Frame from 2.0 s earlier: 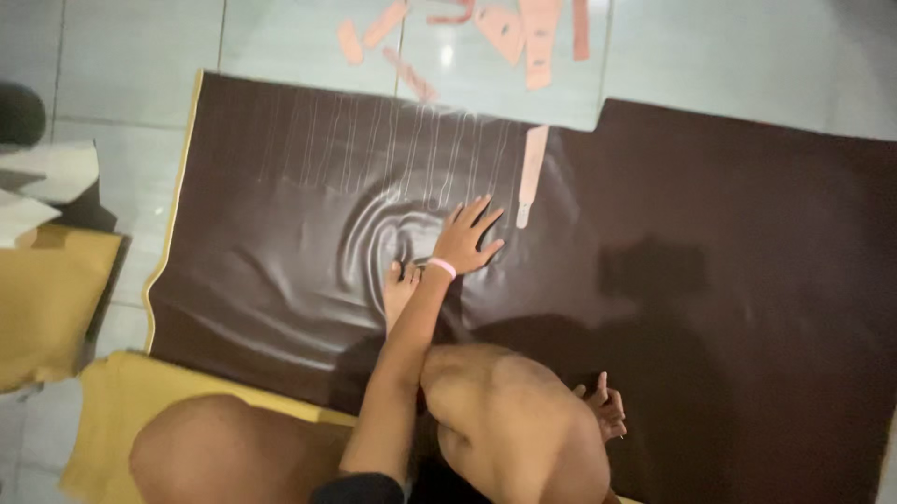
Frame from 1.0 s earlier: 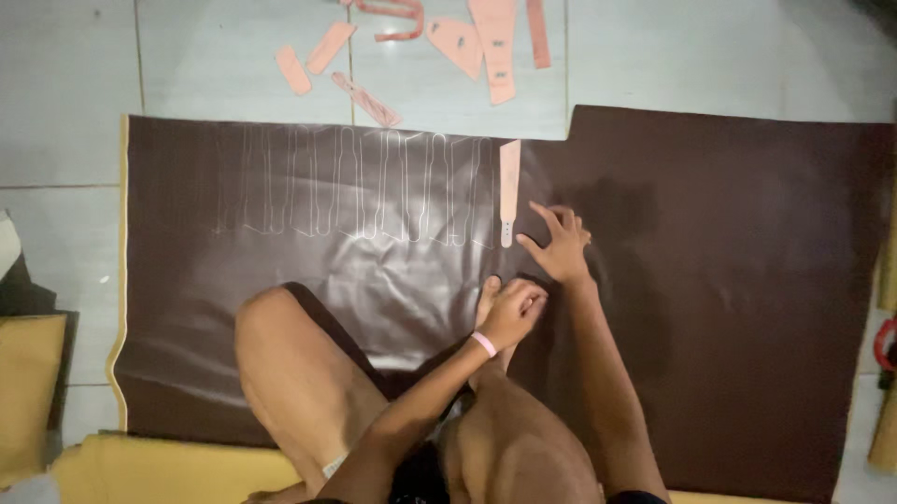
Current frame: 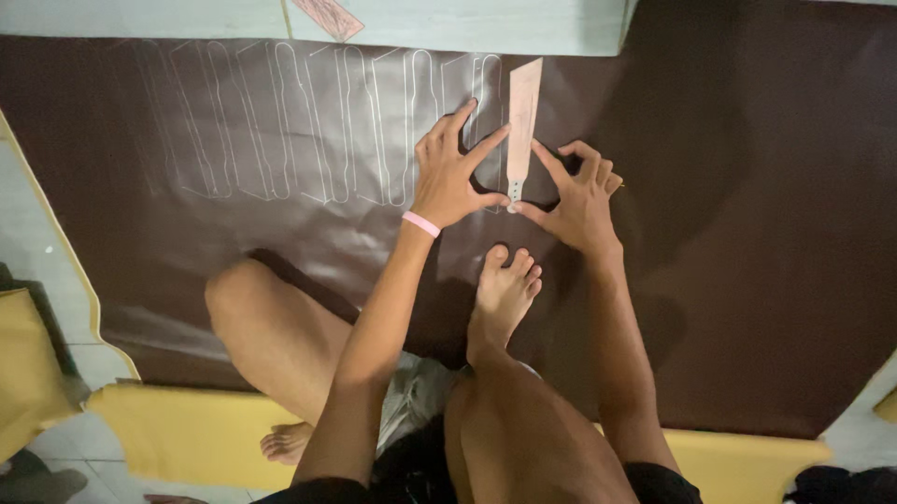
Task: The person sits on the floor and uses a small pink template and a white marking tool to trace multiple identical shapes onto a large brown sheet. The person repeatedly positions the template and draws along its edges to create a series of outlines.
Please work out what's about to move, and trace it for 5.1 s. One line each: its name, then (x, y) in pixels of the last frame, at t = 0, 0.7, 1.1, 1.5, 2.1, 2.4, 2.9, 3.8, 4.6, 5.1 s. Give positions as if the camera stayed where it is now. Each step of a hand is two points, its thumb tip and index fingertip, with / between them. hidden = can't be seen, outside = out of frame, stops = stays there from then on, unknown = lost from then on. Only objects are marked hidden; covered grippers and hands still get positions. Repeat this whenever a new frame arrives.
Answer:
pink strap template: (520, 133) (527, 140) (543, 138) (542, 139) (522, 139) (522, 142) (530, 144) (529, 148) (515, 140) (544, 163)
thin marking pen: hidden hidden hidden hidden (558, 72) (525, 215) (526, 212) (529, 206) (530, 185) (635, 197)
left hand: (509, 208)/(511, 126) (524, 200)/(537, 171) (540, 209)/(554, 178) (522, 206)/(549, 174) (521, 179)/(528, 152) (508, 203)/(521, 139) (510, 207)/(520, 152) (511, 209)/(519, 161) (500, 207)/(517, 159) (531, 183)/(543, 180)
right hand: (511, 212)/(535, 150) (566, 156)/(562, 137) (537, 218)/(528, 208) (570, 89)/(555, 89) (591, 89)/(573, 89) (543, 234)/(528, 218) (548, 243)/(533, 232) (557, 229)/(537, 212) (554, 207)/(545, 196) (655, 189)/(643, 191)

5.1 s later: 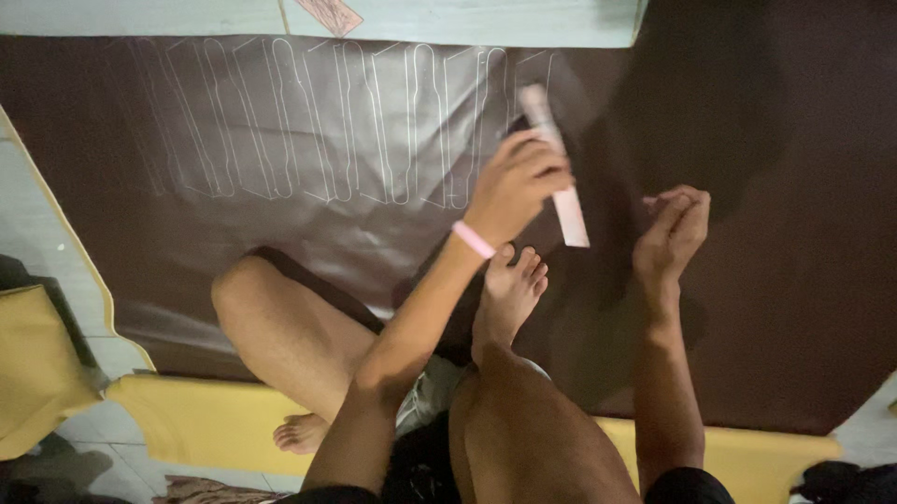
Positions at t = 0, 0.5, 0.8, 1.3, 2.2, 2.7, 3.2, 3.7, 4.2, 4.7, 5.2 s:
pink strap template: (555, 165) (570, 151) (565, 147) (563, 148) (563, 142) (562, 140) (561, 139) (566, 151) stops
thin marking pen: (649, 200) hidden hidden hidden hidden hidden (586, 78) (575, 198) (567, 227) (587, 110) (583, 96)
left hand: (542, 185)/(554, 183) (543, 204)/(547, 140) (541, 213)/(557, 145) (539, 212)/(554, 145) (549, 205)/(571, 183) (543, 200)/(563, 175) (570, 169)/(567, 150) (539, 195)/(554, 132) (537, 198)/(555, 134) (537, 186)/(558, 150) (544, 180)/(575, 153)
right hand: (669, 192)/(657, 194) (563, 227)/(583, 179) (557, 222)/(578, 178) (556, 223)/(575, 179) (610, 161)/(608, 147) (568, 193)/(559, 181) (619, 89)/(604, 90) (593, 223)/(578, 202) (589, 249)/(576, 234) (612, 133)/(601, 126) (609, 113)/(598, 106)

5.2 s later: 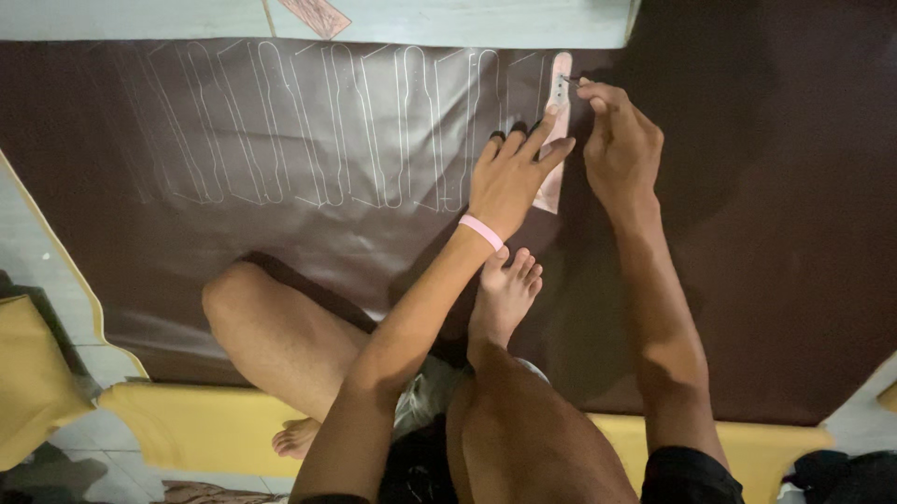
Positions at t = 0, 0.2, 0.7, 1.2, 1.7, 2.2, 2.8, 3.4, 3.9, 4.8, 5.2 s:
pink strap template: (556, 134) (527, 127) (597, 133) (583, 123) (577, 124) (576, 122) (574, 123) (574, 126) (567, 121) (577, 120) (577, 119)
thin marking pen: (575, 81) (609, 86) hidden hidden hidden hidden hidden hidden hidden (620, 50) (579, 204)
left hand: (537, 170)/(568, 140) (525, 177)/(536, 137) (585, 177)/(602, 170) (560, 200)/(564, 117) (558, 201)/(564, 119) (558, 200)/(563, 119) (562, 205)/(561, 119) (560, 190)/(578, 157) (559, 194)/(571, 168) (583, 166)/(583, 144) (558, 190)/(574, 123)
right hand: (602, 98)/(591, 91) (646, 110)/(635, 101) (687, 179)/(679, 172) (574, 204)/(599, 152) (568, 205)/(591, 153) (568, 206)/(590, 153) (569, 205)/(588, 152) (638, 152)/(632, 146) (568, 207)/(555, 196) (670, 61)/(645, 59) (600, 229)/(591, 209)

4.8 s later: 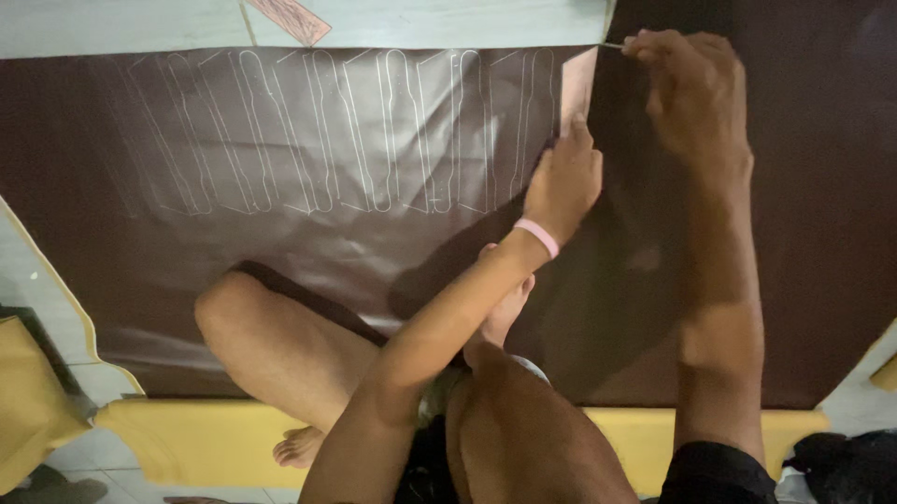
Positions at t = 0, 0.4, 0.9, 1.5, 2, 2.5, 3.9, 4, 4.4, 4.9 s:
pink strap template: (573, 118) (574, 117) (574, 123) (577, 121) (512, 136) (622, 138) (601, 131) (601, 131) (603, 127) (598, 120)
thin marking pen: (615, 46) (578, 202) (584, 196) (590, 188) (635, 179) hidden hidden hidden hidden hidden
left hand: (581, 164)/(580, 141) (557, 189)/(571, 121) (557, 194)/(570, 125) (560, 195)/(585, 142) (522, 162)/(508, 139) (598, 171)/(610, 157) (585, 197)/(592, 129) (586, 196)/(592, 128) (607, 177)/(606, 144) (586, 185)/(600, 155)
right hand: (666, 56)/(640, 55) (600, 226)/(591, 206) (604, 233)/(591, 216) (615, 208)/(600, 196) (673, 198)/(659, 192) (656, 205)/(674, 180) (587, 204)/(613, 159) (586, 204)/(613, 159) (647, 167)/(665, 136) (612, 200)/(588, 181)

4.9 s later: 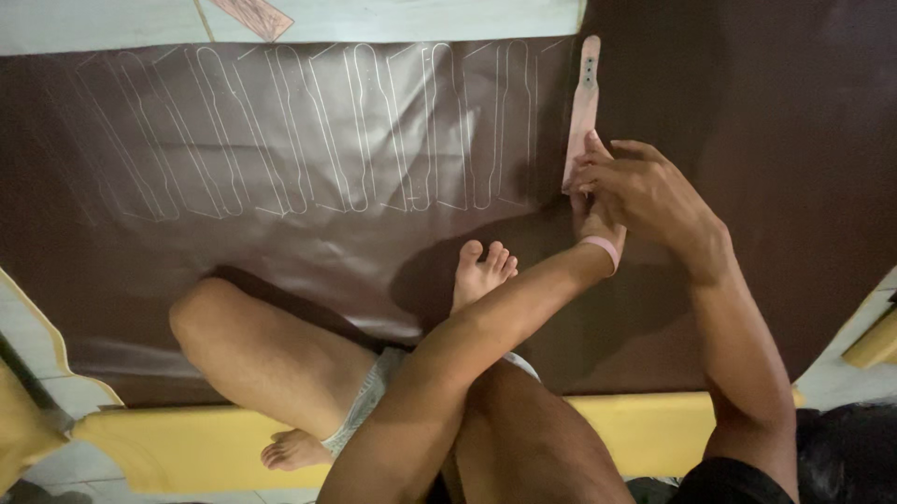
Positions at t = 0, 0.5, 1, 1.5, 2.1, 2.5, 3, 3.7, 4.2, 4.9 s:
pink strap template: (582, 118) (586, 122) (591, 122) (587, 130) (592, 129) (587, 126) (585, 126) (582, 127) (578, 130) (630, 103)
thin marking pen: hidden hidden (618, 65) (593, 218) (620, 156) (610, 92) (606, 88) (603, 84) (598, 72) hidden
left hand: (571, 184)/(584, 153) (592, 172)/(619, 141) (595, 146)/(590, 107) (560, 168)/(579, 111) (567, 182)/(580, 120) (564, 169)/(587, 133) (556, 172)/(599, 130) (564, 183)/(597, 132) (559, 189)/(589, 138) (594, 140)/(618, 125)
right hand: (596, 198)/(573, 180) (649, 65)/(625, 73) (649, 88)/(630, 82) (625, 239)/(607, 220) (662, 179)/(642, 172) (636, 105)/(626, 97) (641, 92)/(630, 91) (644, 82)/(631, 80) (637, 71)/(623, 69) (692, 271)/(697, 271)

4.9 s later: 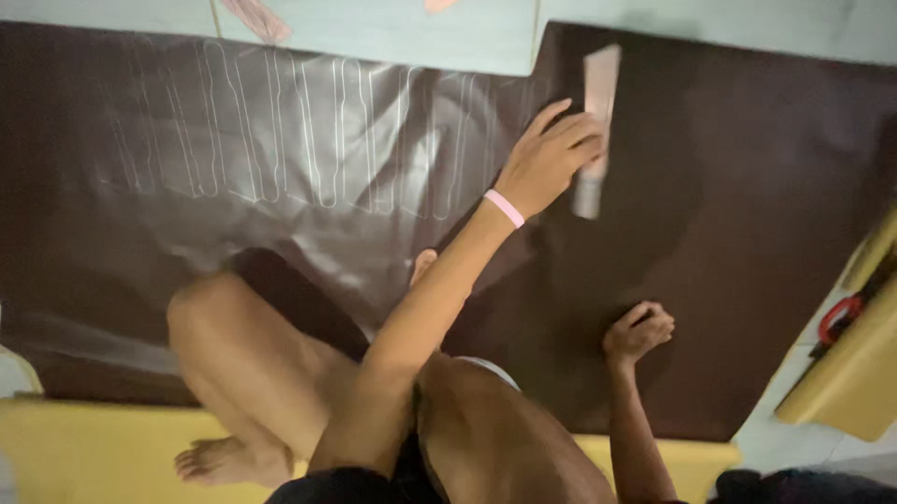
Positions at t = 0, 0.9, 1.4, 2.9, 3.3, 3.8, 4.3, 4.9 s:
pink strap template: (597, 129) (513, 88) (566, 160) (537, 125) (533, 124) (544, 129) stops
thin marking pen: hidden (642, 283) (623, 229) (631, 185) (628, 185) hidden hidden hidden
left hand: (564, 160)/(586, 149) (512, 246)/(511, 215) (545, 332)/(555, 315) (518, 202)/(529, 122) (515, 204)/(525, 121) (531, 200)/(548, 172) (525, 200)/(547, 172) (562, 162)/(557, 142)
right hand: (643, 303)/(648, 304) (599, 235)/(614, 231) (533, 213)/(579, 162) (520, 198)/(552, 143) (517, 199)/(548, 143) (575, 163)/(566, 150) (540, 210)/(530, 203) (578, 73)/(565, 74)

